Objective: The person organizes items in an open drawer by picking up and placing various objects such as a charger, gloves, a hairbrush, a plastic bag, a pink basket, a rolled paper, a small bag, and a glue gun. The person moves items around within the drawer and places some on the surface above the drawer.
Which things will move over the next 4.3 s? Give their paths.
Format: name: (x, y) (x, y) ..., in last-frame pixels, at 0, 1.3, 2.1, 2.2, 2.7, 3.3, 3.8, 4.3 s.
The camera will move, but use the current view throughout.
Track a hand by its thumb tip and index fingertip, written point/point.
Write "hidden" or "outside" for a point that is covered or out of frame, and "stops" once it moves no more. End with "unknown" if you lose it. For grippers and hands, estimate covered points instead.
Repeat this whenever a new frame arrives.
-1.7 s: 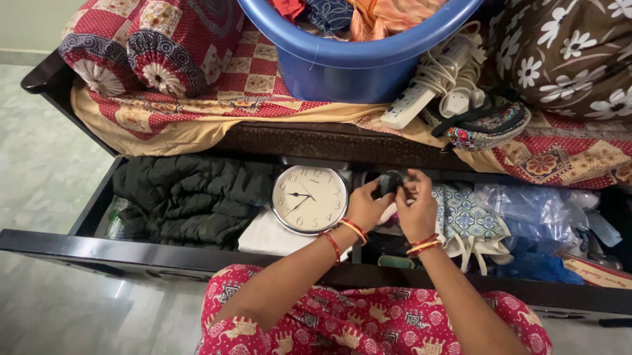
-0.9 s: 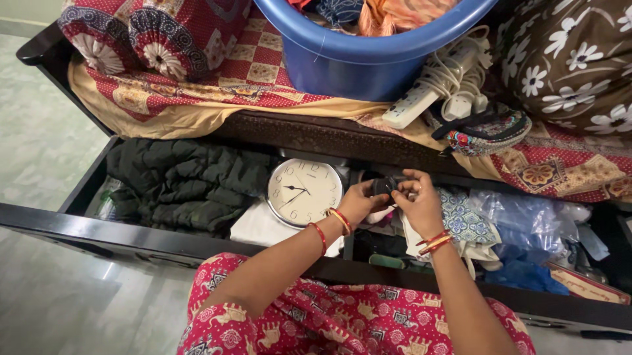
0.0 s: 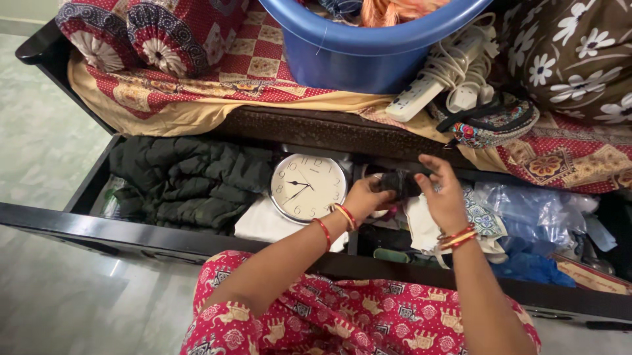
black boxy charger: (397, 183) (291, 87) stops
black two-pin charger with cord: hidden hidden hidden hidden hidden (373, 181) (360, 166) (371, 160)
left hand: (392, 194)/(394, 186) (291, 130)/(289, 124) (340, 161)/(341, 159) (340, 163)/(342, 160) (375, 205)/(374, 174) (381, 195)/(370, 173) (369, 176)/(362, 158) (367, 161)/(365, 151)
right hand: (417, 176)/(423, 159) (327, 111)/(333, 110) (367, 234)/(368, 234) (369, 219)/(368, 221) (426, 123)/(419, 124) (474, 105)/(468, 107) (445, 172)/(468, 157) (390, 188)/(390, 175)

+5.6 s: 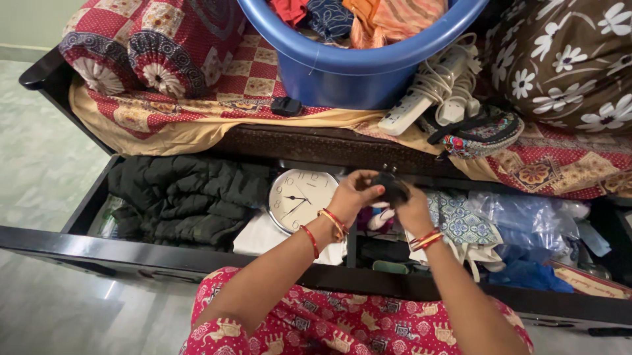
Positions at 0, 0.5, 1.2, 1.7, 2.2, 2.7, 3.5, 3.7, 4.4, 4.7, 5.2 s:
black two-pin charger with cord: (389, 186) (375, 179) (383, 184) (380, 181) (391, 187) (376, 178) (381, 170) (374, 176) (377, 174) (365, 167) (372, 175)
left hand: (381, 188)/(380, 176) (370, 186)/(365, 171) (375, 185)/(376, 174) (372, 190)/(370, 172) (382, 193)/(381, 178) (372, 186)/(366, 168) (376, 182)/(370, 166) (370, 184)/(363, 167) (367, 180)/(373, 174) (355, 170)/(353, 173) (371, 181)/(360, 174)
right hand: (389, 197)/(384, 191) (386, 196)/(387, 192) (384, 201)/(381, 200) (411, 185)/(411, 184) (402, 196)/(397, 190) (395, 202)/(394, 203) (385, 209)/(381, 215) (393, 203)/(390, 206) (403, 191)/(397, 187) (390, 194)/(384, 189) (393, 195)/(387, 188)

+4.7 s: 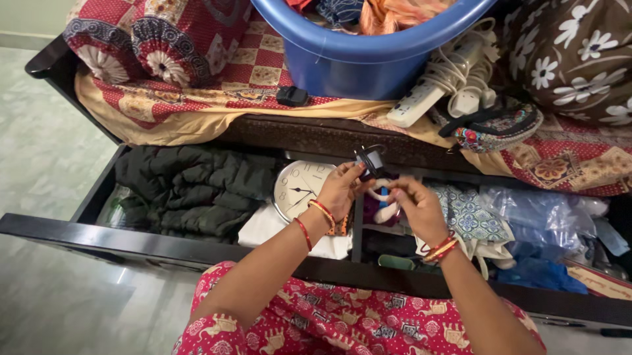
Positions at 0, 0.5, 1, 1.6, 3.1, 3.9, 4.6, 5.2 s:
black two-pin charger with cord: (370, 163) (375, 171) (384, 176) (379, 179) (381, 175) (387, 171) (386, 172) (382, 178)
left hand: (360, 165)/(358, 168) (377, 178)/(365, 170) (386, 190)/(372, 177) (385, 190)/(370, 177) (385, 179)/(376, 166) (386, 182)/(379, 167) (386, 182)/(378, 170) (389, 186)/(373, 171)
right hand: (396, 191)/(390, 186) (399, 193)/(393, 185) (402, 188)/(404, 181) (399, 187)/(399, 178) (395, 187)/(395, 173) (405, 181)/(400, 173) (403, 183)/(400, 175) (397, 181)/(401, 175)

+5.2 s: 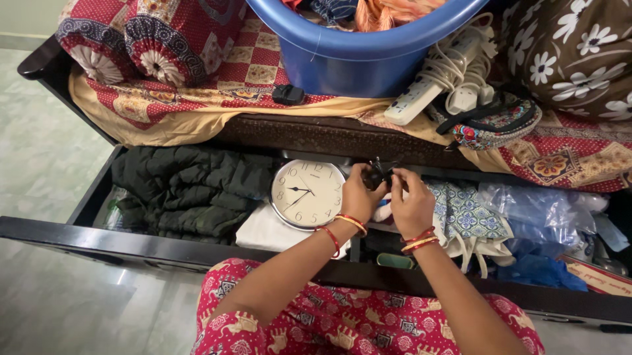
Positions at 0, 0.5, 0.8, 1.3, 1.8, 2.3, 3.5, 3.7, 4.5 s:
black two-pin charger with cord: (377, 177) (379, 177) (381, 177) (378, 176) (374, 170) (313, 96) (299, 99) stops
pale pink plush bunny earmuffs: (384, 210) (384, 210) (384, 210) (384, 210) (384, 210) (384, 210) (384, 210) (383, 183) (380, 180)
left hand: (386, 184)/(369, 169) (389, 189)/(370, 172) (388, 188)/(372, 170) (389, 187)/(372, 171) (373, 178)/(366, 166) (248, 116)/(239, 111) (354, 297)/(367, 286) (365, 244)/(378, 247) (332, 150)/(337, 148)
right hand: (394, 179)/(397, 173) (390, 184)/(395, 172) (393, 183)/(397, 171) (391, 182)/(400, 163) (391, 174)/(391, 163) (331, 95)/(340, 95) (408, 218)/(415, 217) (389, 212)/(396, 200) (399, 200)/(397, 191)

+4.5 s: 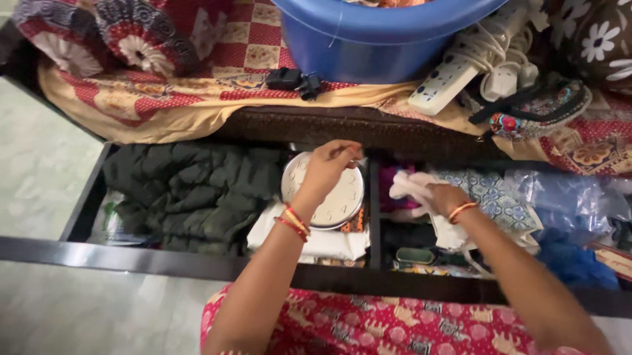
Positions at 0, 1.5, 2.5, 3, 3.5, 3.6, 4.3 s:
pale pink plush bunny earmuffs: (415, 187) (551, 170) (404, 208) (495, 196) (468, 209) (469, 208) (395, 165)
left hand: (352, 149)/(357, 146) (384, 228)/(375, 216) (401, 177)/(414, 176) (422, 190)/(414, 198) (436, 232)/(439, 196) (438, 231)/(441, 200) (387, 179)/(393, 173)
right hand: (422, 194)/(418, 182) outside/(589, 171) (442, 204)/(426, 216) (557, 185)/(521, 198) (582, 178)/(543, 192) (583, 177)/(543, 190) (451, 196)/(442, 188)

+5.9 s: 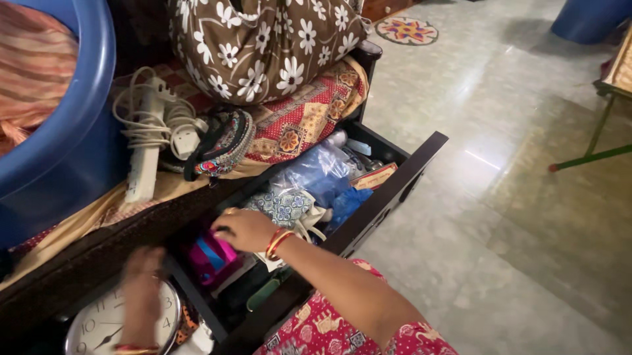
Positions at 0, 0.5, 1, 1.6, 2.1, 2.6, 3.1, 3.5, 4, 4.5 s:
green hairbrush: (265, 294) (265, 294) (265, 294) (265, 294) (265, 294) (265, 294) (253, 282) (243, 270) (256, 246) (247, 205)
left hand: (157, 269)/(155, 250) (239, 260)/(240, 248) (283, 242)/(273, 254) (271, 255)/(264, 259) (189, 282)/(190, 283) (164, 285)/(169, 283) (157, 277)/(164, 277) (181, 274)/(179, 269) (256, 289)/(239, 257) (246, 263)/(226, 248)
right hand: (218, 238)/(216, 229) (275, 211)/(272, 200) (270, 213)/(266, 204) (276, 212)/(272, 205) (274, 214)/(273, 209) (247, 294)/(247, 285) (265, 322)/(263, 318) (246, 280)/(237, 274) (239, 245)/(241, 226) (252, 228)/(255, 212)

